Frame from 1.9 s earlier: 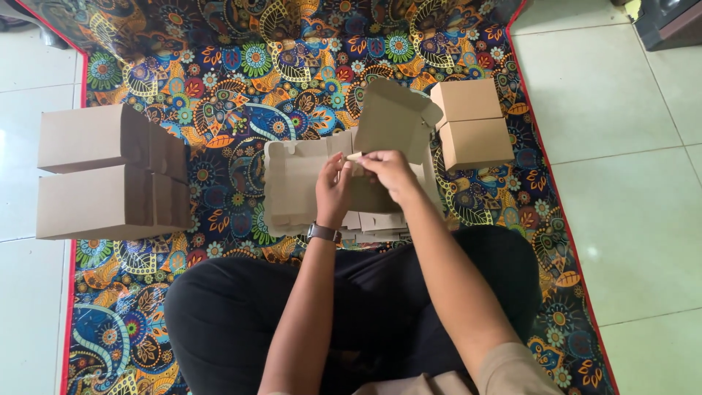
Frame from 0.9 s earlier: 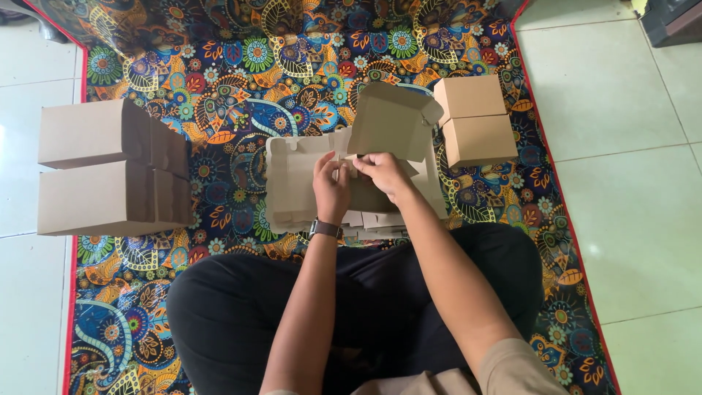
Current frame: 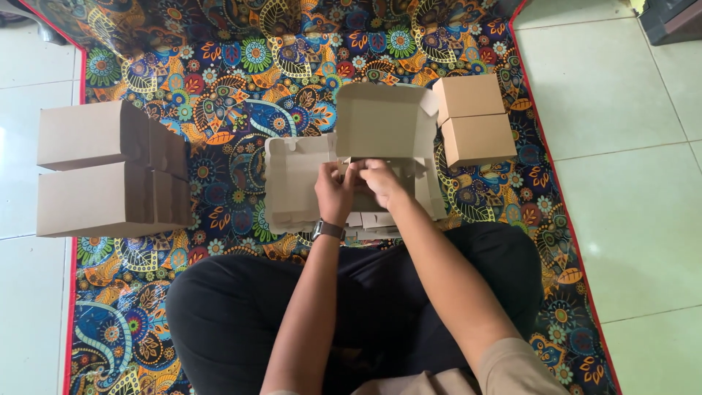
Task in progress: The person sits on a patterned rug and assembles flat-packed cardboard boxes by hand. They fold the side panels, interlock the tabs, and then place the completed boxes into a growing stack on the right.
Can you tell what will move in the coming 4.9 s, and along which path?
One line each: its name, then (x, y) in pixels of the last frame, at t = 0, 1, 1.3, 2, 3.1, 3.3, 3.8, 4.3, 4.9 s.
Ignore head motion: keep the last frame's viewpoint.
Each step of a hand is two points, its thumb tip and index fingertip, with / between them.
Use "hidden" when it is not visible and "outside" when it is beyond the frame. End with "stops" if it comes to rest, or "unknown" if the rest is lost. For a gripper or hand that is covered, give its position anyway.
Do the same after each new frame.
brown cardboard box with scalloped lid: (383, 147) (330, 149) (344, 147) (323, 161) (317, 173) stops
left hand: (352, 166)/(339, 165) (309, 180)/(301, 171) (322, 170)/(320, 177) (313, 158)/(304, 148) (343, 168)/(345, 167) (336, 168)/(341, 168) (343, 162)/(342, 166) stops
right hand: (356, 172)/(350, 166) (374, 151)/(391, 137) (364, 152)/(388, 141) (357, 187)/(352, 158) (349, 162)/(359, 153) (354, 157)/(356, 158) (357, 159)/(360, 159) (354, 161)/(361, 164) (355, 162)/(360, 165)

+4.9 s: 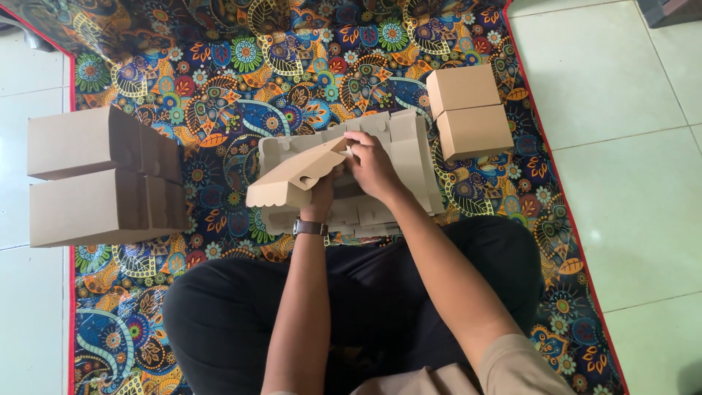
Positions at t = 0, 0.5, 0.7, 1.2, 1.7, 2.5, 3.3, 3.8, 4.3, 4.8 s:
brown cardboard box with scalloped lid: (308, 176) (309, 175) (309, 175) (309, 174) (318, 178) (330, 155) (354, 165) (349, 173) stops
left hand: (334, 162)/(335, 162) (341, 163)/(336, 165) (337, 166)/(333, 167) (333, 175)/(344, 163) (337, 162)/(329, 154) (294, 160)/(256, 163) (331, 158)/(337, 141) (326, 149)/(326, 147) stops
right hand: (346, 158)/(351, 162) (350, 157)/(353, 161) (350, 157)/(350, 159) (348, 156)/(347, 158) (355, 155)/(353, 148) (374, 141)/(376, 141) (356, 136)/(357, 142) (341, 146)/(346, 144) (339, 148)/(338, 150) (337, 152)/(335, 159)

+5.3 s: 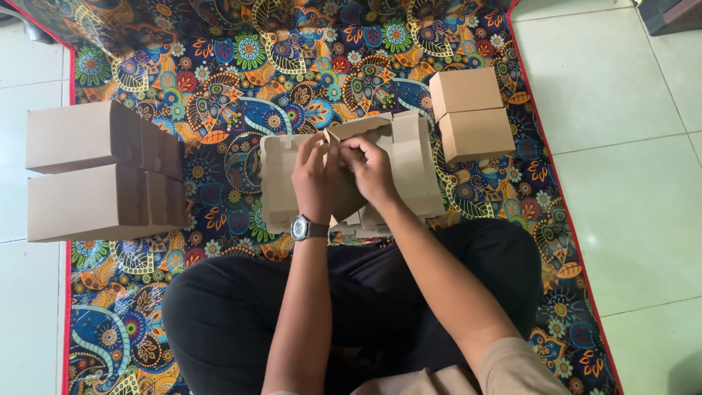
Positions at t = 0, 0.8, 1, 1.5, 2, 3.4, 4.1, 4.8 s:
brown cardboard box with scalloped lid: (349, 170) (359, 166) (368, 164) (371, 164) (338, 161) (313, 172) stops
left hand: (335, 149)/(330, 152) (343, 152)/(330, 134) (340, 153)/(334, 134) (336, 158)/(329, 144) (279, 154)/(271, 140) (337, 154)/(330, 148) (330, 152)/(327, 147) (330, 152)/(328, 145)
right hand: (341, 150)/(337, 152) (339, 148)/(340, 150) (340, 143)/(340, 151) (335, 149)/(339, 149) (368, 129)/(373, 116) (343, 146)/(344, 147) stops

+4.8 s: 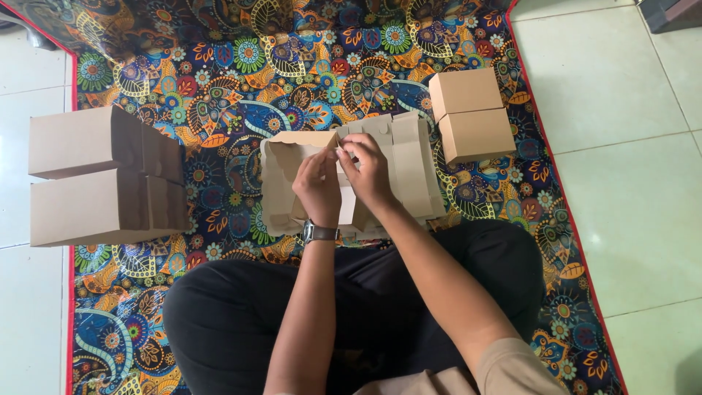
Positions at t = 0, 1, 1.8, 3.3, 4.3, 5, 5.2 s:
brown cardboard box with scalloped lid: (313, 176) (323, 182) (344, 190) (329, 190) (354, 168) (493, 196) (488, 190)
left hand: (329, 155)/(328, 148) (334, 159)/(339, 150) (314, 178)/(309, 161) (305, 199)/(322, 184) (326, 180)/(315, 158) (308, 227)/(312, 200) (313, 225)/(317, 199)
right hand: (338, 149)/(342, 153) (338, 155)/(355, 138) (383, 166)/(371, 139) (359, 205)/(343, 201) (377, 147)/(392, 129) (520, 193)/(531, 176) (506, 185)/(527, 176)

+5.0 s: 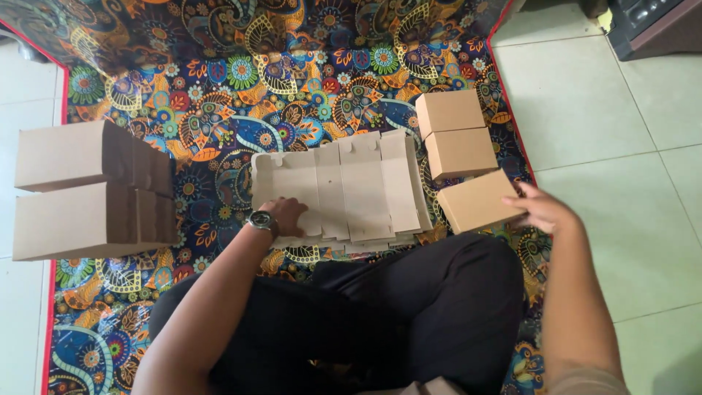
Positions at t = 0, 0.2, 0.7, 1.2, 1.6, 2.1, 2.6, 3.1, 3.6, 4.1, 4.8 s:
flat die-cut cardboard box blank: (337, 191) (337, 191) (337, 189) (330, 194) (321, 194) (313, 200) (313, 186) (309, 174) (292, 156) (297, 174) (340, 182)
left hand: (301, 236)/(305, 209) (305, 235)/(310, 210) (322, 247)/(330, 213) (322, 251)/(334, 219) (321, 228)/(326, 212) (330, 244)/(321, 222) (308, 208)/(310, 211) (300, 169)/(287, 171) (347, 207)/(347, 199) (334, 187)/(317, 170) (309, 203)/(298, 185)
right hand: (505, 200)/(515, 185) (492, 192)/(511, 185) (492, 172)/(515, 160) (388, 197)/(406, 174) (392, 204)/(403, 180) (365, 257)/(358, 223) (362, 195)/(367, 201) (385, 194)/(382, 158) (375, 159)/(377, 159) (383, 170)/(382, 169) (314, 244)/(308, 235)

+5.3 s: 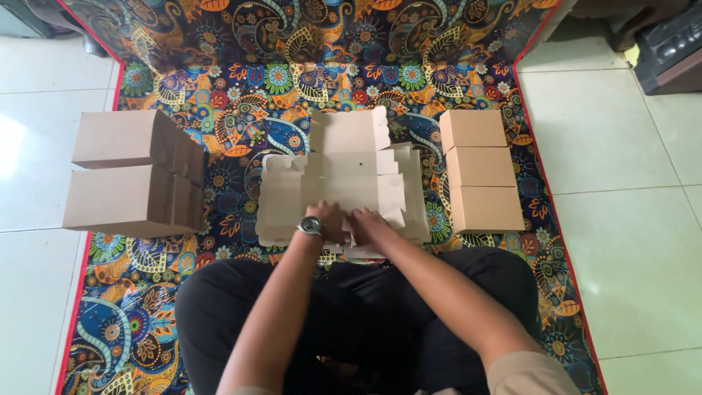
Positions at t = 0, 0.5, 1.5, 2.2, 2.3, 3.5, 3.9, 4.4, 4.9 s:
flat die-cut cardboard box blank: (354, 176) (352, 166) (350, 185) (338, 188) (338, 189) (344, 191) (354, 187) (354, 198) (356, 204)
left hand: (344, 243)/(345, 222) (332, 212)/(320, 199) (324, 191)/(334, 187) (319, 176)/(307, 193) (322, 207)/(308, 196) (349, 215)/(340, 187) (349, 225)/(350, 210) (355, 244)/(359, 220) (363, 256)/(357, 214)
right hand: (352, 229)/(350, 223) (369, 210)/(383, 195) (346, 226)/(353, 228) (352, 196)/(353, 187) (349, 194)/(355, 179) (356, 200)/(356, 189) (366, 210)/(366, 214) (370, 151)/(364, 133) (363, 159)/(363, 161)

